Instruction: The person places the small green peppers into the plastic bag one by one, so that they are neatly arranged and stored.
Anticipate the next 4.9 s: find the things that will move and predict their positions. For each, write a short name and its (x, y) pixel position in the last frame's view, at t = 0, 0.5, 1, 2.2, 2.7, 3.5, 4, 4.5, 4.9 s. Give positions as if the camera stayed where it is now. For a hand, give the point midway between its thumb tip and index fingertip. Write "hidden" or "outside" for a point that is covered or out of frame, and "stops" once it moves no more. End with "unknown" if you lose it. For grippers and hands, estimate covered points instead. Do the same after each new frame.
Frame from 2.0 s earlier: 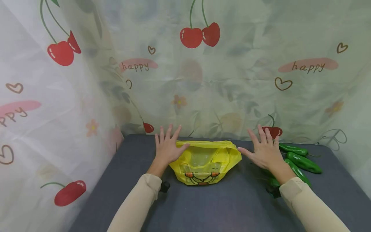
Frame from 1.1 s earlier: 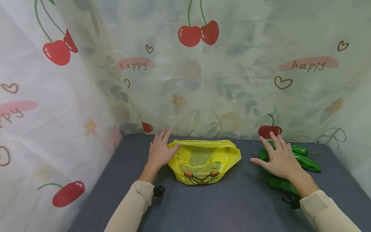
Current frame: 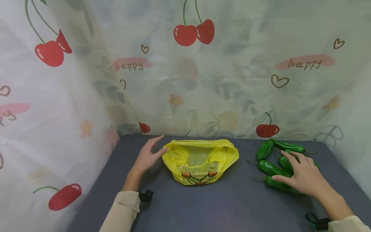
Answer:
green pepper: (280, 184) (280, 184) (280, 184) (278, 184) (278, 183) (273, 181) (269, 179) (262, 174) (254, 166)
left hand: (167, 141) (163, 144) (164, 147) (169, 155) stops
right hand: (273, 162) (278, 167) (280, 174) (278, 183) (276, 183) (270, 180) (266, 179) (261, 174) (254, 166)

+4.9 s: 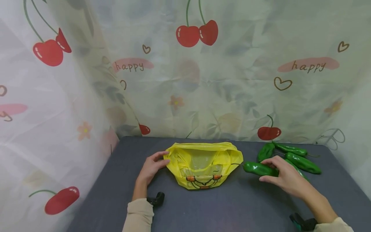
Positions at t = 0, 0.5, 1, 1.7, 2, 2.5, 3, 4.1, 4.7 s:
green pepper: (260, 169) (252, 160) (247, 150) (238, 142) (234, 140) (223, 140) (211, 142) (197, 159) (196, 163)
right hand: (257, 169) (250, 160) (246, 151) (238, 142) (233, 140) (224, 140) (213, 143) (199, 159) (198, 164)

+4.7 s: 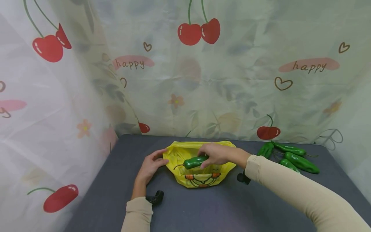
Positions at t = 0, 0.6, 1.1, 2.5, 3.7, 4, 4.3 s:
green pepper: (196, 162) (198, 170) stops
right hand: (198, 163) (194, 160) (192, 154) unknown

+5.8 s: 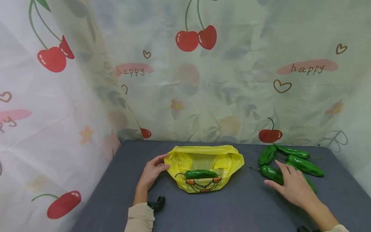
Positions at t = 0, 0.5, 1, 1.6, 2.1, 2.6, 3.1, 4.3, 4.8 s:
green pepper: (273, 174) (273, 174) (275, 174) (274, 172) (273, 166) (269, 162) (266, 159) (253, 153) (245, 152)
right hand: (267, 169) (270, 171) (272, 173) (271, 170) (270, 165) (266, 161) (264, 157) (251, 152) (243, 151)

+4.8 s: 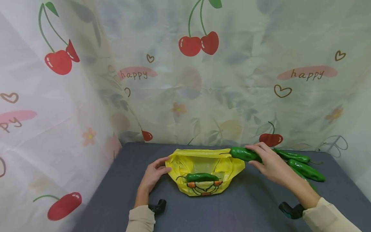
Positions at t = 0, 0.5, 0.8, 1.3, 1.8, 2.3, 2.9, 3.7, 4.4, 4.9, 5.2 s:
green pepper: (246, 155) (239, 154) (234, 154) (227, 154) (217, 156) (209, 157) (201, 161) (196, 164) (197, 164) stops
right hand: (244, 154) (238, 152) (234, 152) (226, 152) (216, 154) (209, 155) (202, 158) (195, 161) (193, 162) (192, 161) (192, 157)

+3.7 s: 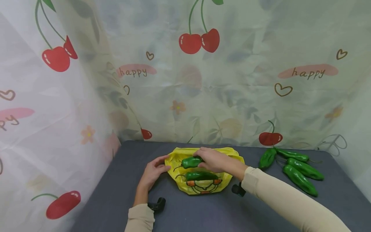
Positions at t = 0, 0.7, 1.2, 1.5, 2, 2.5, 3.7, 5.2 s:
right hand: (195, 160) (193, 161) (191, 160) (191, 156) (197, 154) (204, 154) (222, 150) (245, 148)

